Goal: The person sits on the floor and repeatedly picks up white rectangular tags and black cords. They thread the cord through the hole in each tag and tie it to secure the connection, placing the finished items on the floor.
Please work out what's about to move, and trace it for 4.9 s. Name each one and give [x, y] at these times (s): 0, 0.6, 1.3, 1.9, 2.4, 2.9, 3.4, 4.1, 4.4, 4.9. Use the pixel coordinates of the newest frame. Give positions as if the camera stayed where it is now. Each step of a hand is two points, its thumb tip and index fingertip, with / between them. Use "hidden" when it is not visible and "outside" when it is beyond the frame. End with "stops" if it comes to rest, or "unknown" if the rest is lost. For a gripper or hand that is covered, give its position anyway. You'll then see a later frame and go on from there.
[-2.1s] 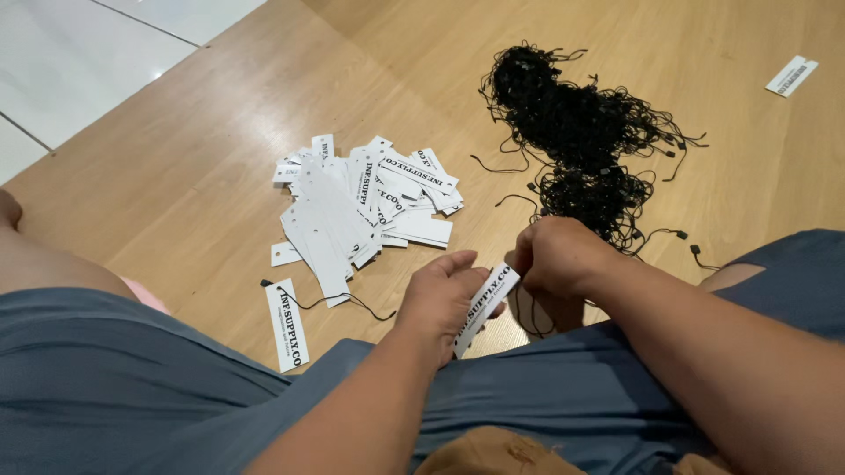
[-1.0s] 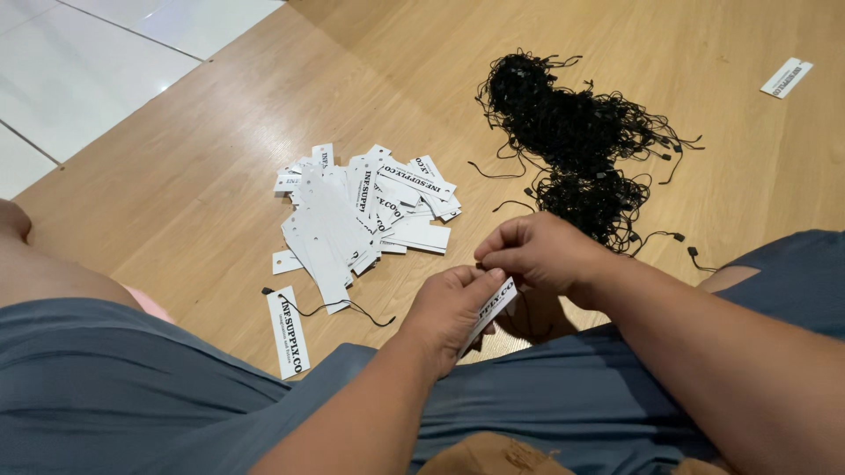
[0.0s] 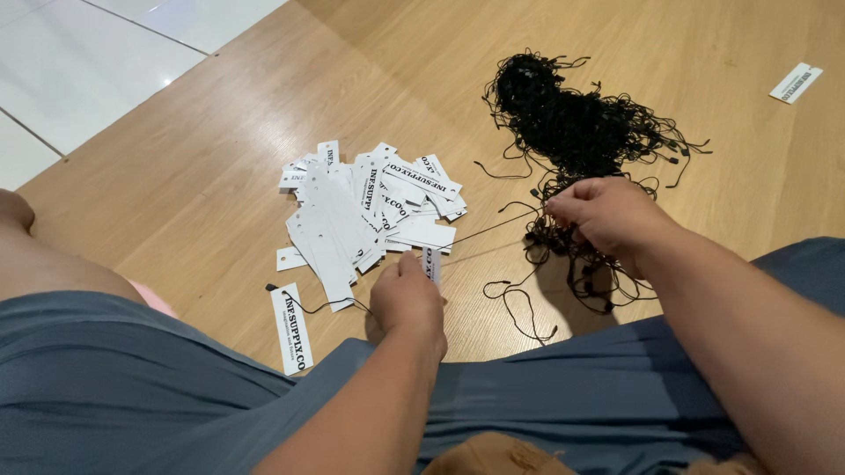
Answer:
white printed tag: [432, 270] [451, 284] [468, 294] [461, 300] [461, 284] [471, 289] [463, 244] [463, 238] [488, 252] [473, 292]
black cord with clasp: [491, 227] [492, 233] [492, 242] [490, 243] [475, 227] [478, 244] hidden hidden hidden [491, 235]
small bunch of black cords: [554, 270] [557, 272] [540, 296] [537, 295] [529, 297] [527, 307] [539, 290] [542, 286] [543, 284] [529, 299]
left hand: [405, 259]/[421, 270] [435, 223]/[431, 251] [463, 263]/[459, 248] [473, 253]/[454, 245] [443, 238]/[457, 231] [444, 256]/[439, 231] [428, 259]/[409, 238] [436, 259]/[419, 243] [464, 282]/[464, 255] [473, 267]/[474, 256]
right hand: [548, 206]/[552, 218] [546, 159]/[554, 174] [501, 244]/[492, 233] [500, 243]/[496, 233] [485, 229]/[480, 213] [490, 249]/[479, 243] [510, 234]/[509, 231] [507, 218]/[507, 211] [512, 221]/[511, 210] [504, 231]/[493, 214]

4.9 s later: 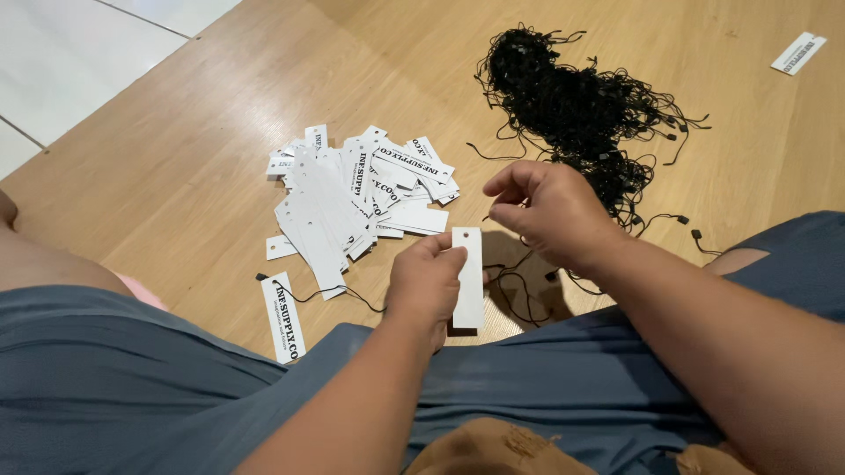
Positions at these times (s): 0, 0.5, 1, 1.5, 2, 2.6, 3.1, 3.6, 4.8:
white printed tag: [467, 278] [463, 282] [479, 290] [480, 288] [471, 290] [478, 285] [464, 285] [470, 288] [439, 280]
black cord with clasp: [486, 219] [468, 234] [468, 235] [468, 234] [471, 236] hidden hidden [462, 236] [473, 243]
small bunch of black cords: [526, 284] [518, 292] [523, 300] [524, 303] [523, 301] [521, 298] [521, 297] [524, 301] [521, 290]
left hand: [467, 252]/[469, 242] [462, 245]/[463, 246] [474, 251]/[483, 246] [464, 243]/[475, 237] [467, 252]/[470, 242] [460, 251]/[471, 236] [466, 240]/[466, 239] [460, 232]/[458, 231] [435, 204]/[441, 229]
right hand: [498, 215]/[487, 198] [484, 232]/[474, 219] [479, 237]/[471, 225] [479, 242]/[473, 228] [484, 239]/[479, 223] [483, 240]/[477, 224] [475, 242]/[472, 230] [468, 255]/[472, 249] [510, 247]/[510, 253]

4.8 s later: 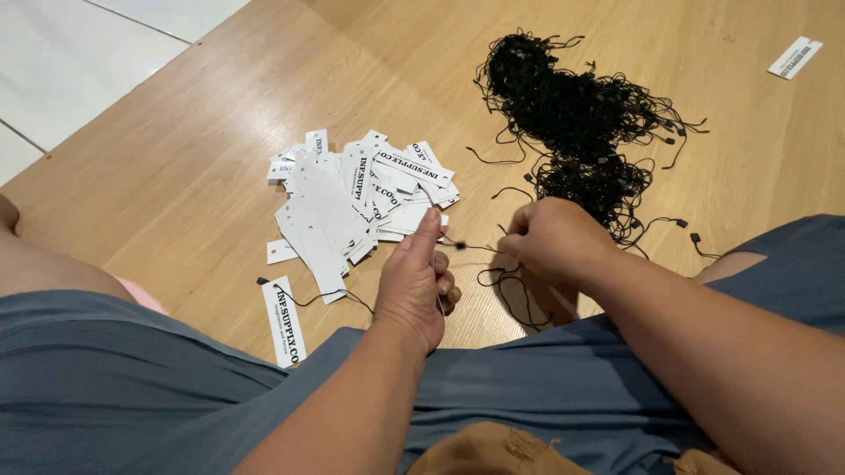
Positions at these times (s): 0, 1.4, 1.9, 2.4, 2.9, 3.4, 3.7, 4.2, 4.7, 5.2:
white printed tag: [438, 284] [464, 282] [463, 289] [475, 280] [450, 264] [458, 277] [452, 274] [470, 283] [451, 279] [441, 285]
black cord with clasp: [473, 247] [452, 243] [474, 236] [481, 231] [463, 219] [466, 232] [455, 236] [461, 235] [459, 241] [463, 248]
left hand: [435, 208]/[441, 233] [427, 226]/[436, 237] [421, 235]/[445, 245] [482, 258]/[475, 250] [438, 241]/[433, 230] [464, 230]/[470, 239] [436, 233]/[453, 241] [473, 228]/[490, 243] [446, 232]/[464, 246] [462, 228]/[471, 254]
right hand: [509, 250]/[510, 256] [470, 259]/[468, 254] [483, 226]/[479, 232] [492, 222]/[492, 223] [473, 224]/[482, 226] [459, 249]/[462, 246] [462, 245]/[468, 242] [466, 252]/[467, 249] [465, 253]/[472, 255] [465, 263]/[465, 267]

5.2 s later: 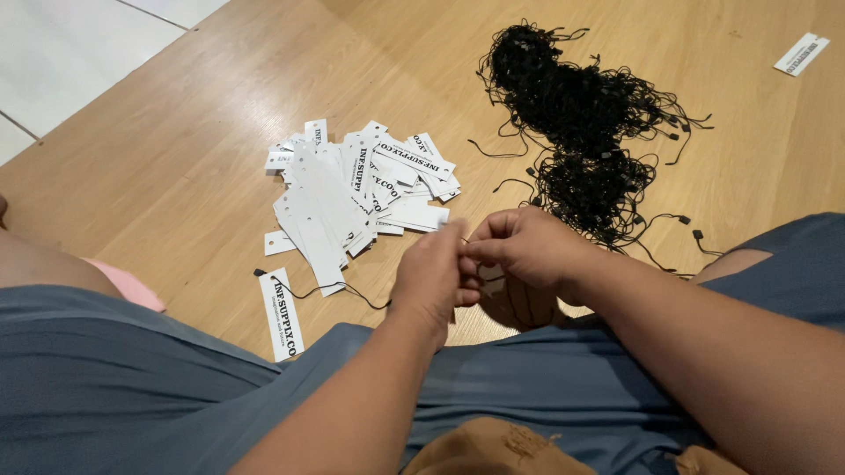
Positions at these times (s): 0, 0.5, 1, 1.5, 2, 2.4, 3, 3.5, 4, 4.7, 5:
white printed tag: [443, 278] [433, 284] [375, 293] [316, 303] [258, 312] stops
black cord with clasp: [463, 241] [394, 226] [311, 234] hidden hidden hidden [289, 292] stops
white printed tag: [318, 252] [318, 252] [318, 252] [318, 252] [325, 238] [341, 201] [445, 240] [452, 241] [464, 246] [410, 235] [422, 237]
black cord with clasp: hidden hidden hidden hidden hidden hidden [481, 231] [481, 243] [475, 233] [467, 221] [493, 199]
small bunch of black cords: [522, 300] [521, 303] [525, 303] [525, 306] [523, 305] [518, 289] [518, 293] [519, 292] [525, 289] [538, 273] [550, 251]
left hand: [463, 222]/[471, 248] [412, 229]/[430, 241] [320, 241]/[317, 237] [327, 250]/[276, 248] [358, 257]/[309, 238] [335, 241]/[335, 208] [475, 248]/[440, 222] [492, 250]/[480, 263] [494, 257]/[487, 258] [427, 234]/[439, 254] [438, 238]/[441, 261]
right hand: [466, 257]/[465, 261] [465, 270]/[466, 273] [472, 271]/[473, 274] [471, 288]/[470, 288] [470, 276]/[469, 277] [494, 240]/[490, 232] [484, 247]/[485, 245] [494, 242]/[474, 238] [495, 242]/[474, 243] [503, 209]/[499, 213] [551, 168]/[545, 155]

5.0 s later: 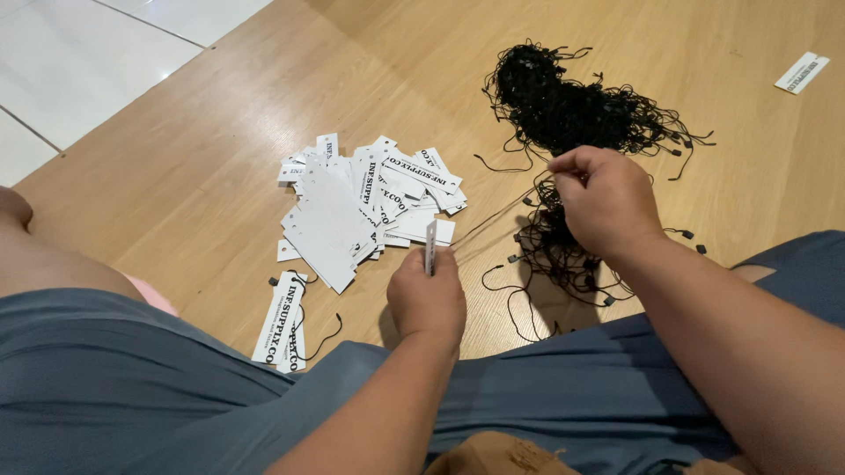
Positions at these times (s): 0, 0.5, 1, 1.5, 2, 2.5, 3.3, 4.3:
white printed tag: [430, 249] [464, 254] [483, 258] [456, 253] [463, 269] [468, 268] [427, 252] [484, 248]
black cord with clasp: [499, 212] [491, 224] [505, 233] [502, 248] [498, 222] [502, 233] [492, 228] [478, 213]
small bunch of black cords: [554, 264] [531, 304] [544, 292] [557, 269] [544, 298] [546, 294] [562, 268] [560, 286]
left hand: [444, 250]/[447, 272] [484, 260]/[493, 287] [492, 272]/[495, 271] [479, 260]/[487, 266] [487, 251]/[488, 271] [502, 270]/[495, 276] [458, 253]/[465, 275] [484, 255]/[484, 232]
right hand: [555, 183]/[549, 170] [474, 252]/[491, 256] [509, 195]/[505, 202] [538, 182]/[563, 174] [483, 275]/[473, 263] [500, 250]/[497, 246] [527, 205]/[530, 218] [504, 241]/[502, 241]

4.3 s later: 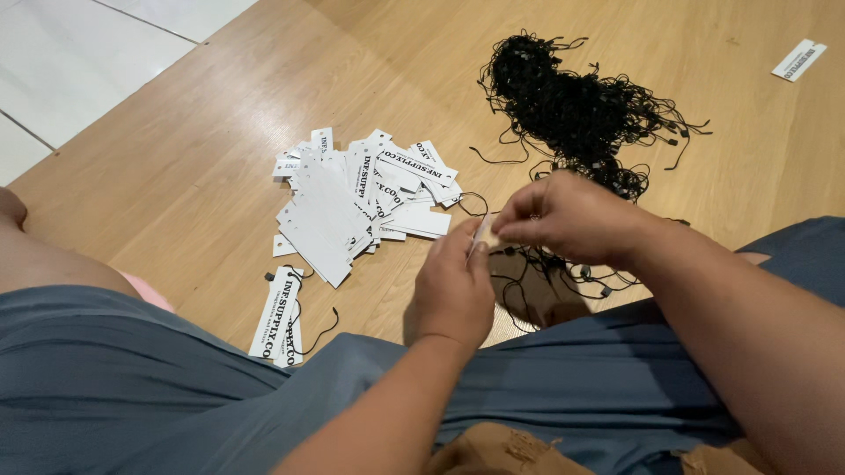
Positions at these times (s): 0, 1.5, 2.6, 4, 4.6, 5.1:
white printed tag: [478, 240] [462, 253] [479, 270] [509, 291] [481, 284] [488, 252]
small bunch of black cords: [554, 277] [548, 279] [526, 301] [562, 282] [546, 287] [549, 276]
left hand: [478, 247]/[479, 224] [458, 244]/[472, 250] [481, 250]/[492, 241] [533, 293]/[527, 283] [489, 256]/[499, 256] [491, 261]/[495, 267]
right hand: [498, 233]/[496, 234] [494, 237]/[497, 237] [480, 242]/[492, 249] [493, 250]/[499, 253] [490, 243]/[497, 242] [505, 219]/[512, 224]

